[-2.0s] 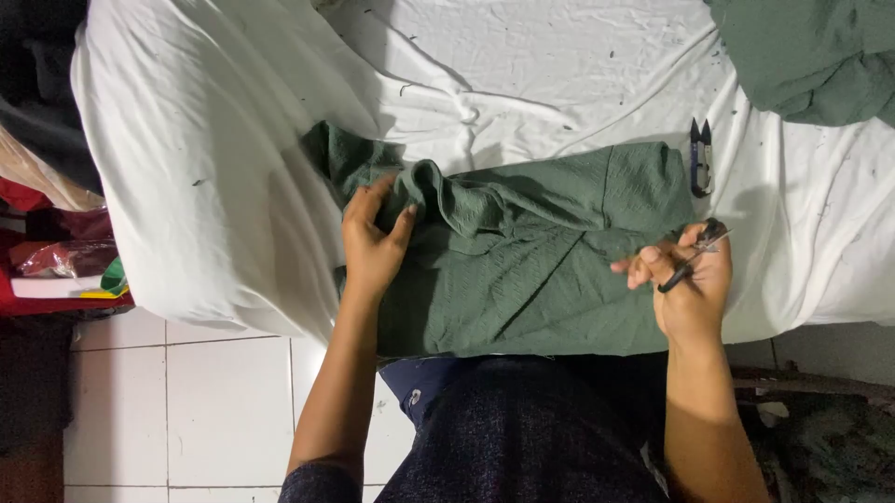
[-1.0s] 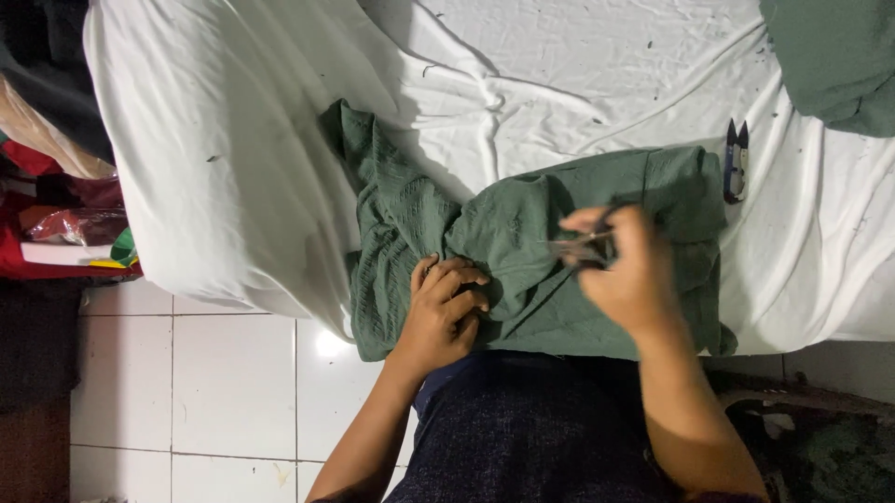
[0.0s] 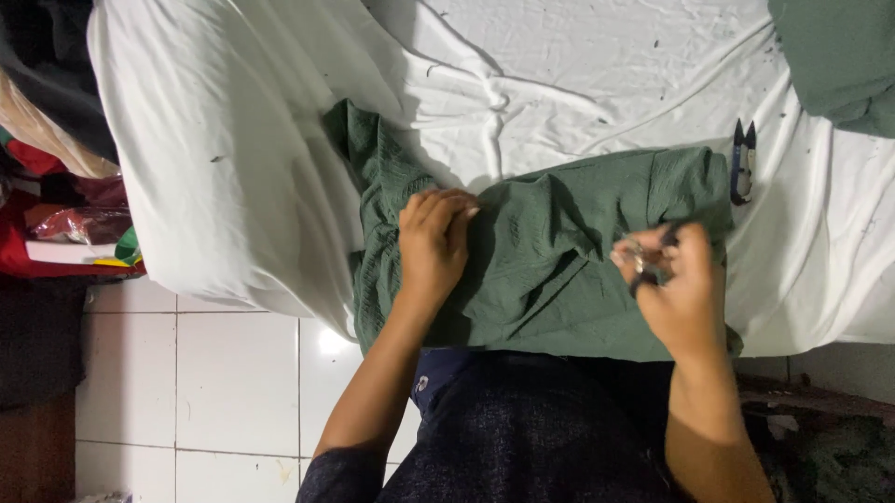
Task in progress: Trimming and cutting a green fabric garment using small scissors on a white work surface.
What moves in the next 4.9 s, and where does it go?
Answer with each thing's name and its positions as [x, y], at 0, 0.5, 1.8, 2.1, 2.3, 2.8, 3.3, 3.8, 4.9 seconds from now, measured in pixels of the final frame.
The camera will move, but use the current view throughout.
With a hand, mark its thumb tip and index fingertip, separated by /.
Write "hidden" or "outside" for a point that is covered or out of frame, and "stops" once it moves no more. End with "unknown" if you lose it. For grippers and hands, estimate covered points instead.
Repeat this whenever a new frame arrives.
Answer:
green textured shirt: [538, 258] [535, 247] [535, 247] [537, 251] [532, 252] [527, 262] [536, 250] [538, 222] [534, 250]
small black-handled scissors: [649, 263] [701, 291] hidden hidden hidden [537, 237] [634, 197] [533, 252] [588, 239]
left hand: [471, 206]/[473, 205] [420, 316]/[419, 314] [432, 277]/[430, 272] [453, 212]/[450, 196] [451, 211]/[453, 208] [427, 308]/[423, 320] [477, 233]/[475, 229] [495, 242]/[483, 219] [475, 225]/[430, 189]
right hand: [622, 261]/[647, 246] [672, 308]/[711, 278] unknown

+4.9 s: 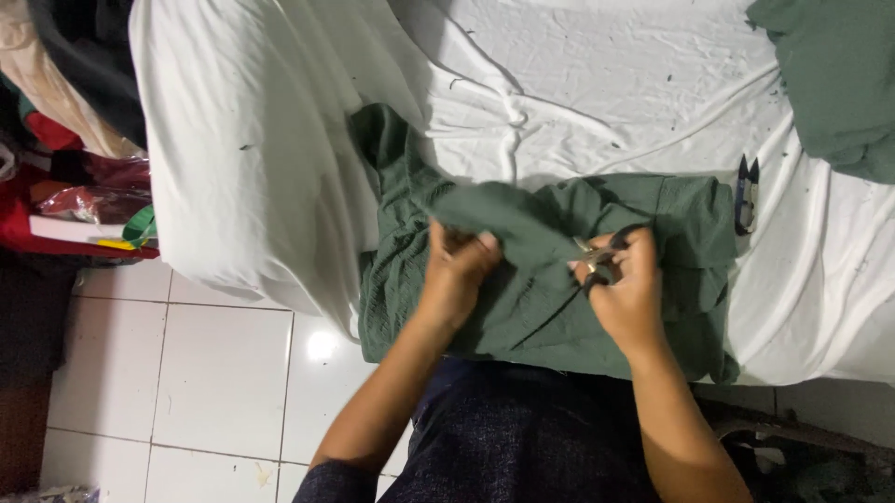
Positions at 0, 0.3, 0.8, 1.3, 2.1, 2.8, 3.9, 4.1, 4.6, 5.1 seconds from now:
green textured shirt: [545, 265] [548, 248] [544, 250] [576, 171] [569, 210] [560, 228] [561, 226] [559, 226] stops
small black-handled scissors: [601, 258] [622, 163] [574, 179] [578, 213] [584, 266] [650, 283] [566, 271] [529, 267] [529, 290] [497, 283]
left hand: [493, 237]/[449, 198] [429, 106]/[425, 113] [453, 145]/[442, 108] outside [450, 217]/[449, 212] [456, 278]/[457, 252] [492, 378]/[463, 378] [460, 331]/[445, 334] [450, 275]/[450, 257] [445, 313]/[443, 313]
right hand: [571, 260]/[605, 242] [587, 175]/[630, 152] [597, 195]/[603, 161] [813, 1]/outside [581, 272]/[594, 255] [589, 304]/[651, 222] [543, 275]/[563, 257] [515, 276]/[545, 253] [517, 290]/[542, 282] [477, 288]/[496, 270]

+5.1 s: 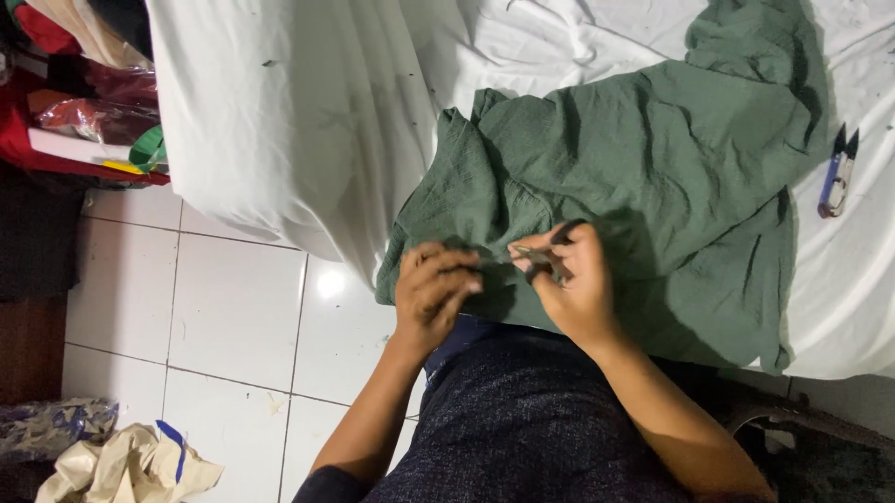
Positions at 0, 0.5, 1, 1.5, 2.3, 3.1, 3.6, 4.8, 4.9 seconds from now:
green textured shirt: [615, 196] [623, 200] [617, 195] [629, 136] [612, 156] [616, 126] [611, 142] [638, 131] [633, 143]
small black-handled scissors: [543, 256] [496, 282] [582, 208] [720, 29] [708, 225] [535, 167] [633, 262] [662, 283] [717, 277]
left hand: [482, 284]/[480, 284] [421, 221]/[410, 203] [446, 236]/[418, 219] [436, 72]/[439, 63] [490, 269]/[463, 242] [481, 236]/[450, 193] [473, 209]/[447, 170] [558, 262]/[571, 243] [523, 221]/[528, 176]
right hand: [518, 259]/[543, 241] [496, 286]/[504, 275] [577, 231]/[603, 172] [694, 43]/[751, 7] [680, 198]/[708, 212] [548, 169]/[568, 150] [592, 252]/[623, 244] [623, 270]/[661, 272] [671, 261]/[706, 267]

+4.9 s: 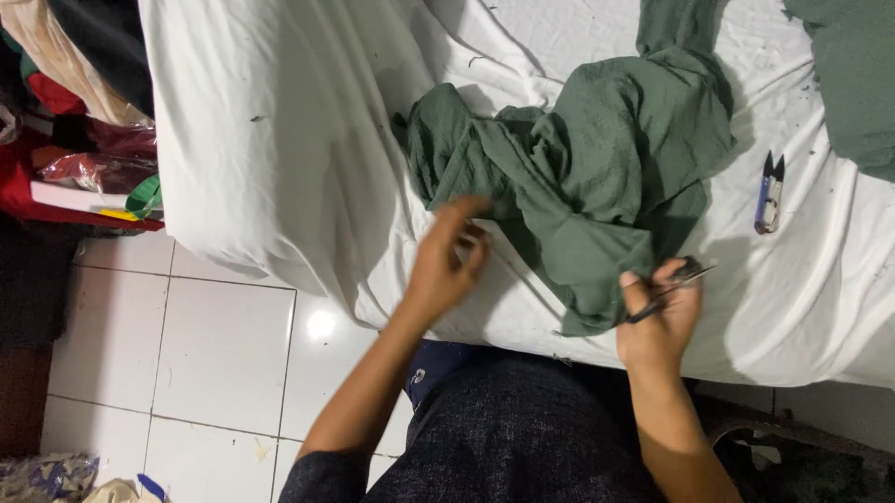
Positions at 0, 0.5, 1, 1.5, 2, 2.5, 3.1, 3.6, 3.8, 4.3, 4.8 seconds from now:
green textured shirt: [587, 175] [595, 175] [599, 109] [597, 154] [585, 145] [591, 140] [582, 169] [563, 173] stops
small black-handled scissors: [668, 289] [641, 254] [760, 67] [730, 166] [518, 228] [554, 222] [480, 358] [660, 208] [655, 202] [608, 178] [632, 179]
left hand: [488, 245]/[488, 205] [472, 178]/[466, 165] [373, 52]/[365, 44] [416, 165]/[413, 154] [468, 229]/[461, 219] [486, 259]/[480, 264] [478, 255]/[495, 258] [416, 219]/[422, 192] [389, 205]/[406, 182] [480, 260]/[472, 225] [447, 227]/[451, 224]
right hand: [627, 277]/[658, 281] [595, 254]/[657, 234] [732, 93]/[800, 50] [691, 173]/[744, 159] [516, 236]/[530, 215] [540, 212]/[555, 202] [486, 335]/[499, 325] [630, 208]/[681, 200] [627, 190]/[669, 178] [617, 181]/[640, 173] [622, 187]/[654, 169]

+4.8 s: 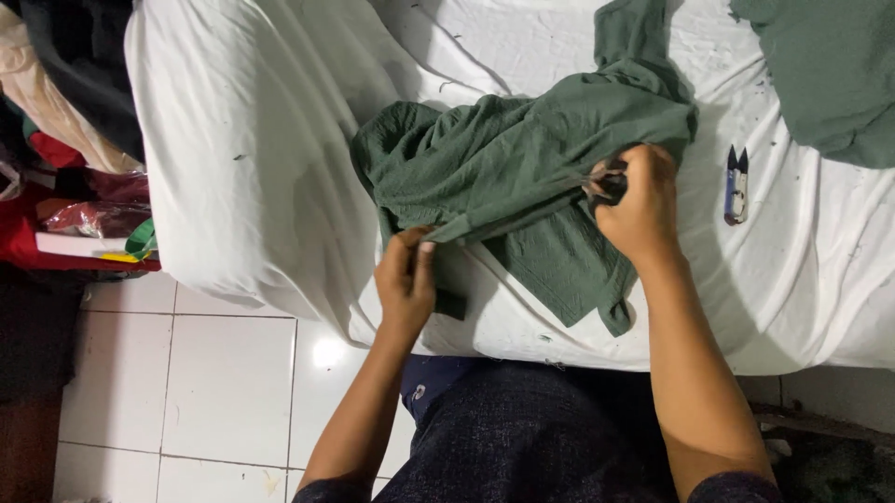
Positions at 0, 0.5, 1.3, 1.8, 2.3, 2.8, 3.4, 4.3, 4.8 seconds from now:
green textured shirt: [531, 182] [522, 182] [528, 185] [533, 194] [529, 190] [515, 194] [507, 201] stops
small black-handled scissors: [601, 182] [620, 202] [561, 304] [598, 248] [551, 250] [621, 219] [548, 252] [530, 276] [554, 290]
left hand: [426, 241]/[430, 238] [366, 223]/[364, 220] [517, 262]/[519, 236] [475, 270]/[465, 256] [433, 246]/[437, 236] [415, 215]/[436, 238] [425, 238]/[427, 266] [465, 258]/[468, 276] [448, 242]/[459, 232]
right hand: [594, 191]/[620, 171] [581, 213]/[619, 188] [534, 290]/[561, 282] [578, 241]/[605, 224] [553, 250]/[565, 231] [590, 214]/[625, 201] [528, 257]/[549, 236] [497, 263]/[526, 260] [530, 295]/[543, 276]

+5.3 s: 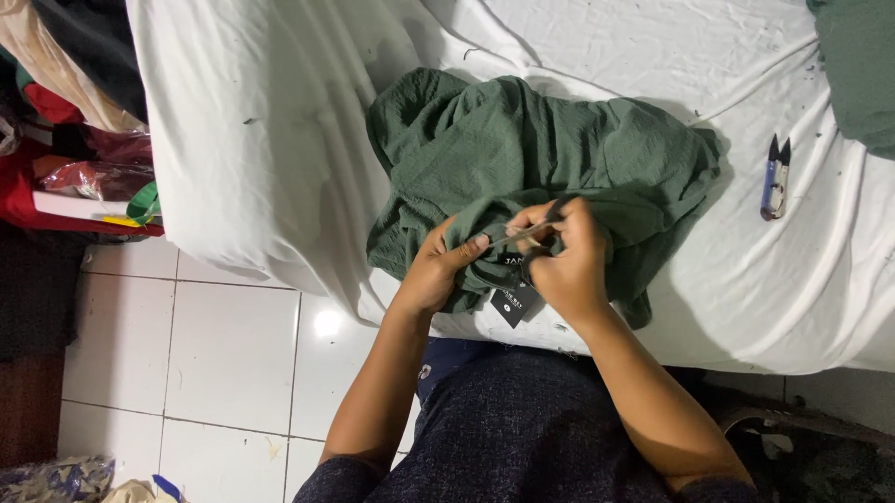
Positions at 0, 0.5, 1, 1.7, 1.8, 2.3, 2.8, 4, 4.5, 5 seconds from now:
small black-handled scissors: [531, 235] [574, 248] [563, 223] [596, 227] [591, 226] [596, 235] [587, 247] [630, 296] [547, 267] [670, 285]
left hand: [490, 242]/[497, 220] [478, 236]/[493, 228] [465, 228]/[488, 229] [502, 239]/[507, 213] [505, 232]/[509, 222] [516, 251]/[511, 210] [507, 250]/[515, 211] [512, 244]/[529, 240] [527, 257]/[539, 254] [504, 241]/[518, 244]
right hand: [509, 226]/[531, 222] [532, 244]/[570, 232] [543, 230]/[564, 215] [565, 225]/[596, 209] [563, 224]/[595, 206] [580, 225]/[599, 223] [560, 237]/[590, 232] [581, 317]/[604, 290] [538, 243]/[557, 244] [613, 287]/[648, 271]

